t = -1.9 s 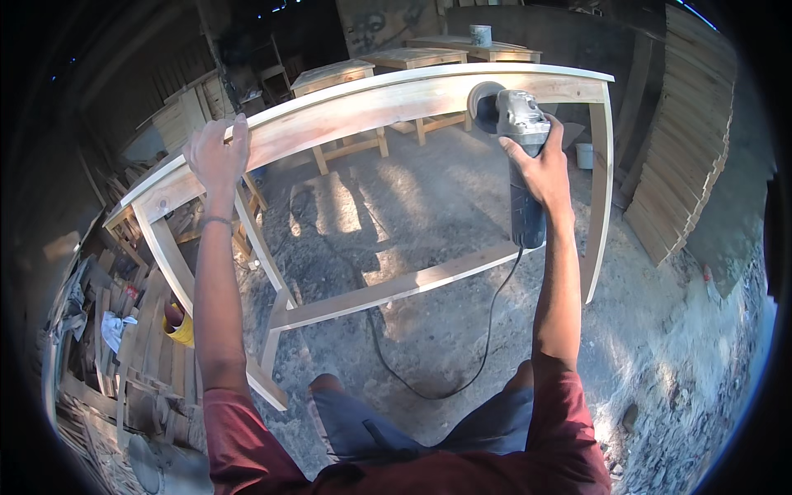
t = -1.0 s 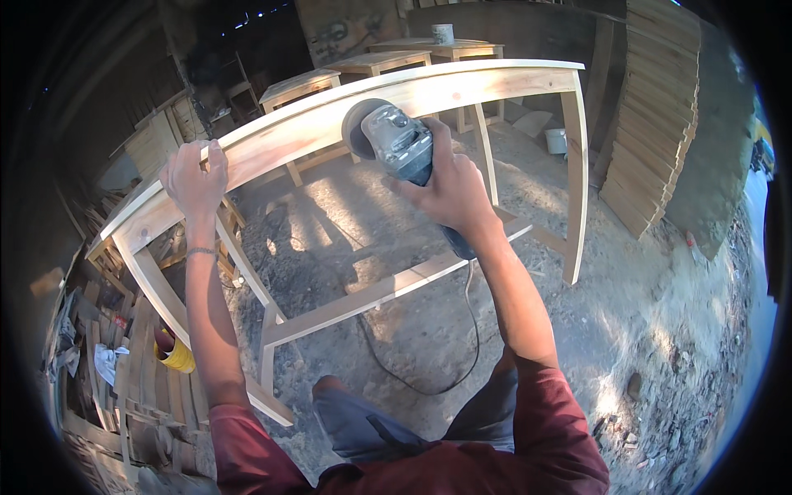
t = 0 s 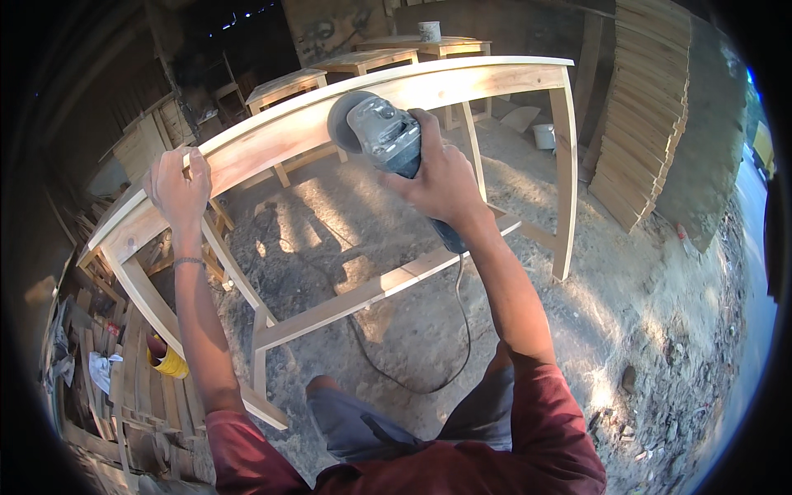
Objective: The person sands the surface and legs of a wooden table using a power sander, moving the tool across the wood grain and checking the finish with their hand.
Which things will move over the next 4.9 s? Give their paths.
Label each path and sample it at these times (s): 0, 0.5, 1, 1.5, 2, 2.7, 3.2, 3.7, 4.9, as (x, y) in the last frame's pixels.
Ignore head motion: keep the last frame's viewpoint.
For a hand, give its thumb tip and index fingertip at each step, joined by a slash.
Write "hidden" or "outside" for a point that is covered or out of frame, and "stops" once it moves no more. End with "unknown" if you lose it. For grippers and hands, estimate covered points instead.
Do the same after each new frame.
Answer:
corded angle grinder with sanding disc: (405, 160) (498, 140) (556, 129) (480, 143) (517, 136) (485, 143) (501, 141) (561, 130) (555, 124)
left hand: (193, 152)/(189, 153) (189, 159)/(185, 161) (185, 157)/(180, 161) (196, 161)/(179, 161) (206, 159)/(183, 158) (207, 154)/(187, 152) (203, 163)/(185, 159) (181, 174)/(163, 177) (168, 183)/(152, 182)
right hand: (387, 174)/(415, 115) (474, 142)/(507, 101) (545, 113)/(564, 102) (466, 155)/(493, 107) (496, 135)/(522, 100) (462, 150)/(498, 108) (479, 144)/(512, 104) (548, 133)/(563, 99) (545, 134)/(559, 101)

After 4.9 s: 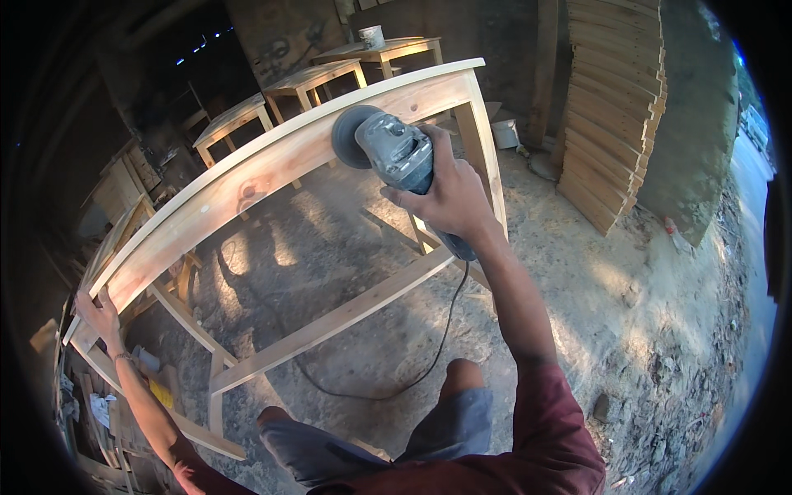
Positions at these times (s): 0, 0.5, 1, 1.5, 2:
corded angle grinder with sanding disc: (413, 172) (471, 150) (504, 139) (495, 142) (506, 150)
right hand: (392, 193)/(425, 131) (448, 157)/(477, 111) (486, 129)/(513, 107) (471, 137)/(499, 107) (490, 129)/(520, 123)

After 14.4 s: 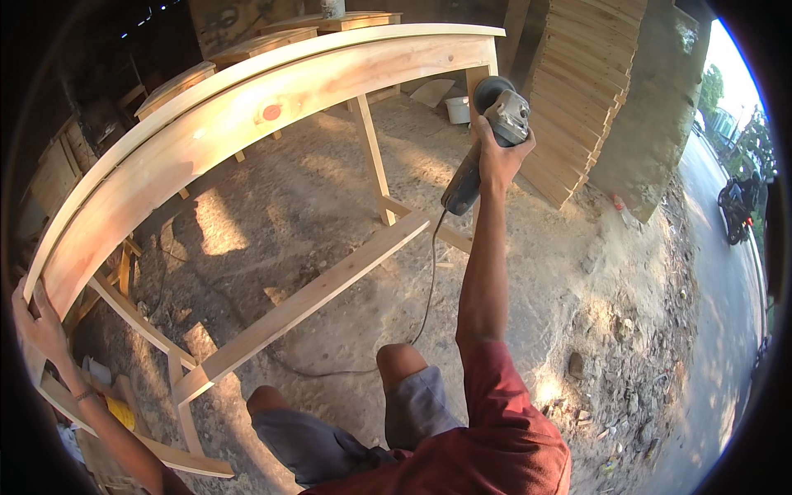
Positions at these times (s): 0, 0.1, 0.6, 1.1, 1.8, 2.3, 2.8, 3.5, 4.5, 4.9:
corded angle grinder with sanding disc: (491, 145) (493, 162) (475, 306) (474, 296) (167, 247) (320, 145) (444, 99) (411, 103) (84, 334) (59, 365)
right hand: (481, 120)/(525, 130) (485, 139)/(527, 147) (486, 288)/(498, 293) (475, 286)/(491, 278) (153, 268)/(175, 194) (289, 148)/(358, 106) (435, 84)/(464, 77) (391, 98)/(433, 72) (82, 348)/(74, 299) (62, 377)/(44, 338)

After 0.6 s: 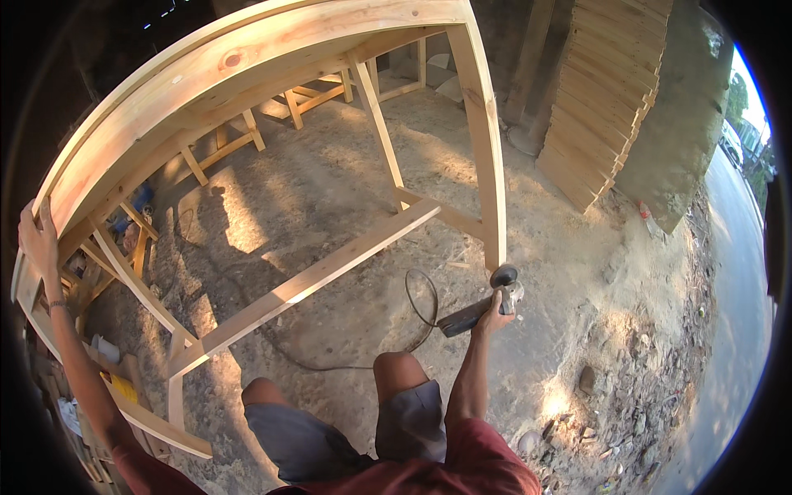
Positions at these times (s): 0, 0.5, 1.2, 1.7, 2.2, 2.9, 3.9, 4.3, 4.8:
corded angle grinder with sanding disc: (485, 309) (483, 300) (156, 234) (311, 131) (454, 86) (416, 89) (79, 315) (56, 343) (58, 344)
right hand: (497, 292)/(510, 297) (484, 290)/(502, 281) (143, 254)/(163, 182) (278, 135)/(354, 91) (443, 70)/(477, 63) (393, 83)/(441, 57) (78, 328)/(70, 282) (59, 354)/(43, 316) (61, 355)/(45, 316)

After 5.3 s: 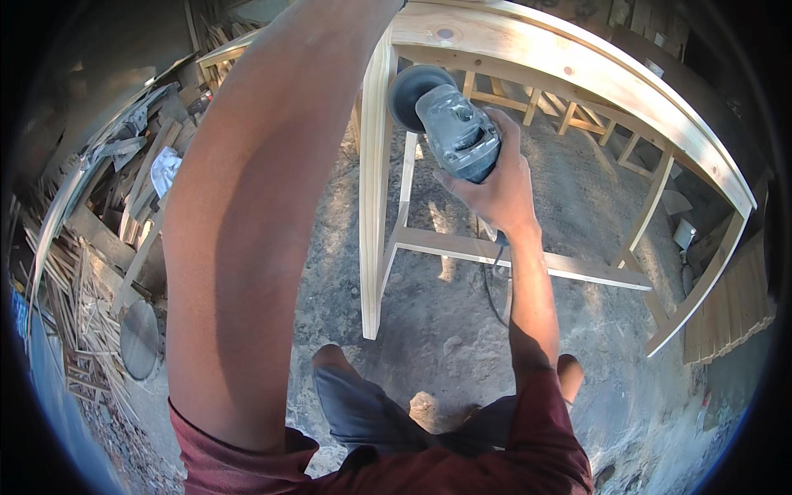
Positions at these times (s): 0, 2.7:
corded angle grinder with sanding disc: (471, 157) (420, 323)
right hand: (443, 172)/(488, 109) (415, 335)/(401, 311)

